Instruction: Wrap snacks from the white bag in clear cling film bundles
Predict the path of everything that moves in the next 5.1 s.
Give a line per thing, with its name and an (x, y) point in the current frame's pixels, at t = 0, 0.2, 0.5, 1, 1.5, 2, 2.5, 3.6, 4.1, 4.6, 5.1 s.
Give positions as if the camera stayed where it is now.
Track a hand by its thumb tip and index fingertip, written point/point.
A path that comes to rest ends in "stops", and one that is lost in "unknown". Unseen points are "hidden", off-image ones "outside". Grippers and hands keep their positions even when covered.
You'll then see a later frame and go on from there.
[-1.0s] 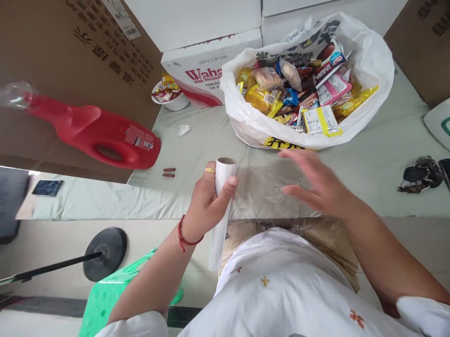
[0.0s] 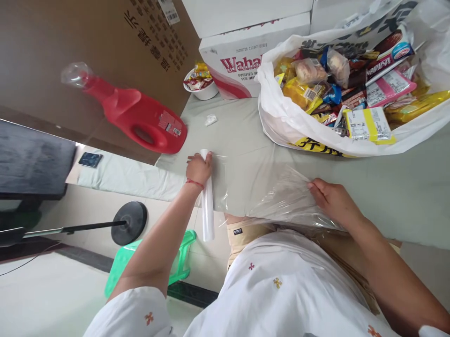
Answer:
roll of cling film: (207, 196) (203, 186) (204, 183) (206, 181) stops
clear cling film sheet: (285, 197) (307, 203) (328, 202) (380, 224) (419, 259) (338, 206) (352, 202) (330, 199) (333, 199) (331, 200) (330, 195)
left hand: (210, 153)/(202, 158) (214, 145)/(205, 150) (222, 141)/(215, 141) (358, 175)/(332, 174) (274, 185)/(264, 191) (281, 158)/(276, 160) (286, 156)/(277, 156) (313, 178)/(313, 168) (304, 164)/(306, 152) (301, 184)/(304, 169) (294, 177)/(288, 155)
right hand: (308, 185)/(317, 197) (346, 187)/(350, 199) (364, 190)/(368, 200) (358, 197)/(356, 199) (415, 197)/(410, 198) (365, 165)/(362, 164) (295, 236)/(285, 231) (290, 246)/(294, 249) (321, 236)/(307, 233) (325, 173)/(320, 159) (336, 171)/(331, 157)

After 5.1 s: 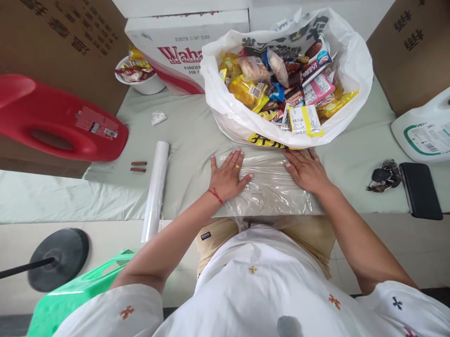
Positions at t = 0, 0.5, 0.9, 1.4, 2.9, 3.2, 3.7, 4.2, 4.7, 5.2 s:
clear cling film sheet: (271, 187) (266, 187) (263, 186) (254, 180) (254, 180) (254, 180) (244, 182) (245, 192) (246, 200) (247, 201)
yellow snack packets: (304, 121) (304, 121) (304, 121) (300, 113) (264, 177) (257, 180) (259, 183) stops
right hand: (288, 163)/(284, 151) (304, 182)/(298, 166) (321, 173)/(311, 167) (289, 123)/(307, 110) (270, 182)/(274, 171) (256, 189)/(267, 170) (237, 232)/(234, 219) (232, 230)/(229, 229) (229, 234)/(230, 232) (232, 234)/(231, 233)

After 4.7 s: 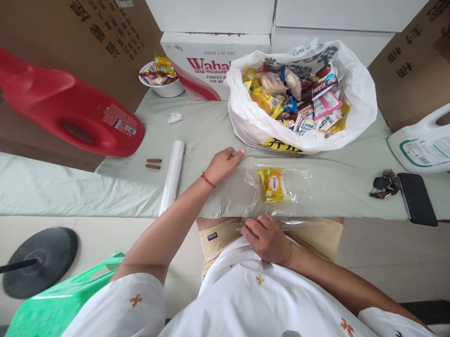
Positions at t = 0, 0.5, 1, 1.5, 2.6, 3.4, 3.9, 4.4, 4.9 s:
clear cling film sheet: (274, 193) (278, 192) (287, 187) (297, 186) (296, 181) (279, 179) stops
left hand: (244, 149)/(238, 162) (252, 162)/(238, 160) (269, 150)/(264, 148) (281, 178)/(282, 176) (280, 179)/(270, 156) (280, 181)/(262, 153) (281, 182)/(261, 149) (280, 181)/(266, 157) (281, 179)/(260, 153)
right hand: (243, 232)/(243, 230) (247, 231)/(246, 230) (285, 227)/(286, 231) (301, 217)/(299, 225) (286, 161)/(283, 163) (280, 154)/(279, 157) (271, 160)/(272, 159) (269, 143)/(268, 148) (269, 159)/(269, 159)

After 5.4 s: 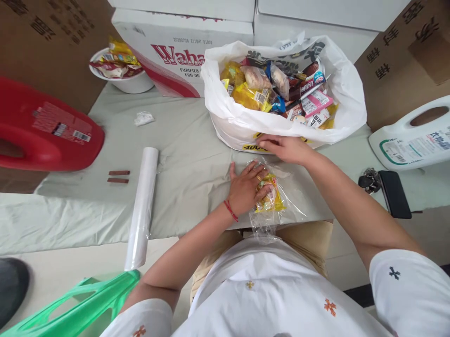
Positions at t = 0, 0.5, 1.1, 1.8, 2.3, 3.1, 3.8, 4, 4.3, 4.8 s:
clear cling film sheet: (273, 198) (274, 195) (279, 195) (266, 195) (263, 195) (267, 194) (267, 196) stops
left hand: (271, 185)/(271, 172) (273, 183)/(268, 169) (271, 180)/(270, 168) (269, 179)/(265, 186) (272, 170)/(264, 167) (261, 155)/(257, 163) (274, 207)/(282, 193) (270, 214)/(279, 191) (266, 204)/(281, 191) (266, 202)/(281, 194)
right hand: (263, 144)/(257, 145) (284, 162)/(280, 163) (294, 178)/(292, 183) (271, 195)/(267, 191) (265, 198)/(262, 188) (276, 247)/(267, 240) (281, 238)/(275, 235) (286, 243)/(281, 242) (304, 224)/(300, 221) (282, 228)/(271, 228)

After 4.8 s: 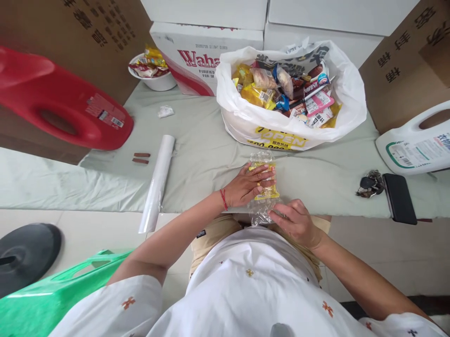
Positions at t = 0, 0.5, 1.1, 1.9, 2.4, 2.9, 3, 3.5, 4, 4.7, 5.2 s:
clear cling film sheet: (264, 187) (261, 177) (260, 174) (263, 177) (255, 179) (259, 181) (259, 181) (261, 180) (267, 183) (272, 180) (312, 132)
yellow snack packets: (264, 182) (261, 178) (260, 177) (262, 181) (255, 180) (259, 181) (259, 181) (261, 180) (267, 183) (272, 180) (312, 132)
left hand: (262, 188)/(277, 183) (267, 213)/(275, 173) (253, 173)/(249, 178) (256, 178)/(266, 175) (253, 175)/(250, 159) (254, 185)/(265, 174) (260, 208)/(266, 179) (261, 192)/(265, 169) (263, 181)/(257, 165) (270, 176)/(272, 183) (246, 193)/(247, 200)
right hand: (275, 215)/(266, 214) (266, 177)/(270, 179) (267, 176)/(270, 180) (252, 147)/(256, 150) (265, 181)/(256, 178) (268, 182)/(259, 169) (268, 181)/(261, 169) (268, 191)/(261, 167) (268, 186)/(266, 189) (274, 193)/(277, 177) unknown

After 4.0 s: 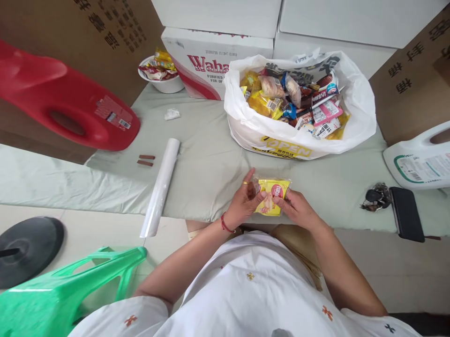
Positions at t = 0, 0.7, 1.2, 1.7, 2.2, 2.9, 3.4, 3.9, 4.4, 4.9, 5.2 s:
roll of cling film: (160, 187) (160, 187) (160, 187) (160, 187) (167, 184) (202, 185) (215, 203) (219, 200) (218, 194) (204, 193) (205, 204)
clear cling film sheet: (272, 197) (277, 194) (320, 147) (368, 94) hidden hidden hidden hidden hidden hidden hidden
yellow snack packets: (272, 197) (277, 194) (320, 147) (368, 94) hidden hidden hidden hidden hidden hidden hidden
left hand: (268, 193)/(262, 175) (275, 188)/(276, 193) (250, 203)/(250, 210) (140, 215)/(152, 222) (172, 205)/(163, 205) (214, 199)/(217, 198) (215, 190)/(222, 186) (229, 191)/(225, 188) (226, 191)/(221, 187) (217, 192)/(208, 189) (220, 193)/(208, 190)
right hand: (273, 198)/(270, 199) (278, 204)/(282, 188) unknown

